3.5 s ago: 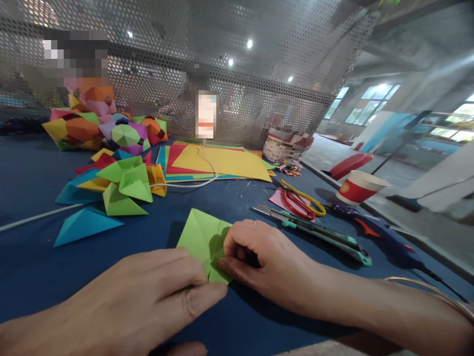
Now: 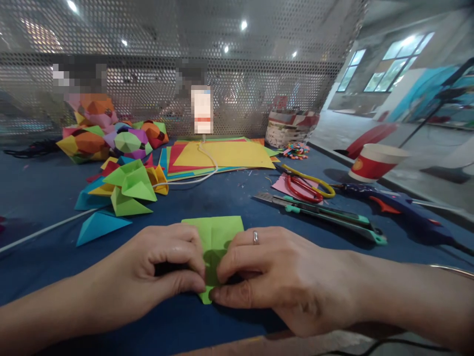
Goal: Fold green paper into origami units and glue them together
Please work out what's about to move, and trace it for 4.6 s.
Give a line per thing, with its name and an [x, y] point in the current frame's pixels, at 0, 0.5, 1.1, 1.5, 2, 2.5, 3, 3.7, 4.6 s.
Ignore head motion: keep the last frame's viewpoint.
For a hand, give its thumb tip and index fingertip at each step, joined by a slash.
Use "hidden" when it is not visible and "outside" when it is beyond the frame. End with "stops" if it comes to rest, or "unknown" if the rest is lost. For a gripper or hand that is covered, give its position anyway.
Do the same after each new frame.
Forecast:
left hand: [211, 273]/[201, 295] [205, 264]/[206, 280] [207, 268]/[204, 283] [212, 267]/[203, 279] [209, 267]/[204, 281] [213, 265]/[203, 276] [199, 253]/[173, 257] [193, 245]/[165, 253] [186, 254]/[165, 259]
right hand: [244, 295]/[218, 309] [236, 296]/[214, 306] [238, 297]/[215, 312] [249, 283]/[213, 303] [233, 326]/[197, 306] [231, 334]/[204, 310] [230, 309]/[201, 307] [231, 314]/[203, 307] [226, 307]/[201, 307]

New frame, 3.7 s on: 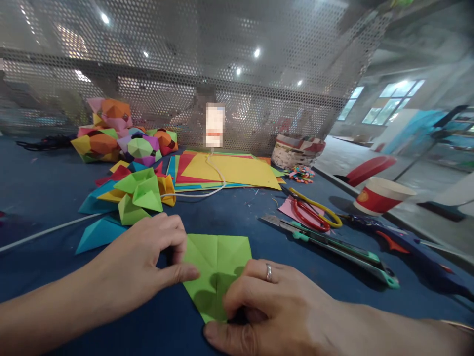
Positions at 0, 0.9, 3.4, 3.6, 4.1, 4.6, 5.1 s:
green origami paper: [214, 270] [215, 272] [215, 276] [215, 280] stops
left hand: [199, 266]/[169, 272] [192, 276]/[170, 280] [182, 310]/[212, 307] [207, 290]/[222, 275] [210, 294]/[203, 288] [211, 285]/[195, 293] [209, 289]/[197, 292]
right hand: outside/[208, 344] [237, 349]/[205, 344] [219, 281]/[234, 286] [222, 280]/[229, 279] [251, 329]/[220, 344] outside/[218, 351] [246, 352]/[220, 346]

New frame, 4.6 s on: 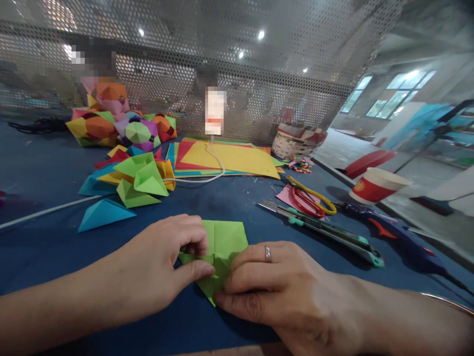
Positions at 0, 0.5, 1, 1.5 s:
left hand: [209, 261]/[194, 267] [207, 264]/[196, 267] [199, 267]/[194, 270] [193, 251]/[174, 250]
right hand: [240, 325]/[215, 314] [241, 313]/[217, 310] [229, 328]/[203, 308] [230, 329]/[202, 307]

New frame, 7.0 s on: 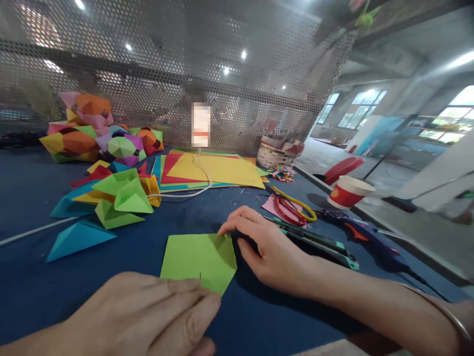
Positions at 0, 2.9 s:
green origami paper: [199, 263] [203, 282]
right hand: [243, 240]/[220, 242] [207, 296]/[224, 288]

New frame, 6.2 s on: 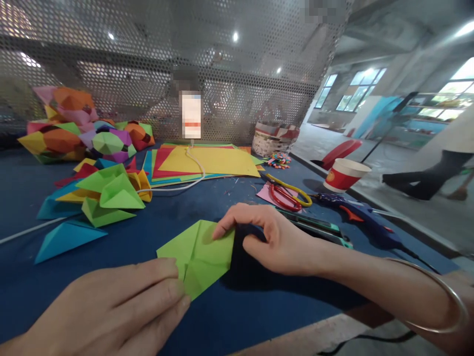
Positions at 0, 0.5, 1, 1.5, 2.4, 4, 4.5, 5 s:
green origami paper: [196, 258] [206, 268] [204, 269] [203, 268] [204, 264] [206, 263] [206, 263] [203, 267]
right hand: [243, 239]/[214, 243] [234, 279]/[240, 296] [229, 298]/[235, 287] [204, 281]/[220, 275] [206, 279]/[222, 271] [219, 290]/[213, 240] [236, 245]/[215, 239] [205, 289]/[220, 242]

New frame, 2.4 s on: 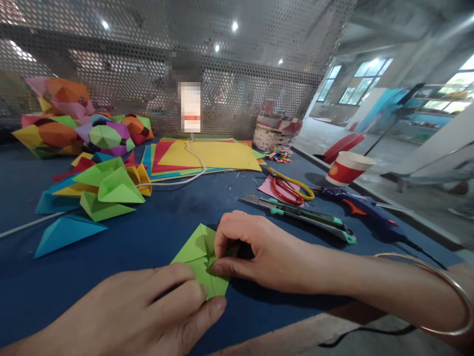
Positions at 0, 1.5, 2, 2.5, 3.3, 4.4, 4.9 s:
green origami paper: [205, 258] [207, 256] [208, 256] [204, 261] [194, 211] [181, 191] [181, 196]
right hand: [207, 272]/[224, 265] [221, 284]/[214, 234] [237, 239]/[217, 233] [207, 282]/[222, 236] [182, 243]/[200, 225] [184, 191]/[189, 188] [183, 198]/[196, 201]

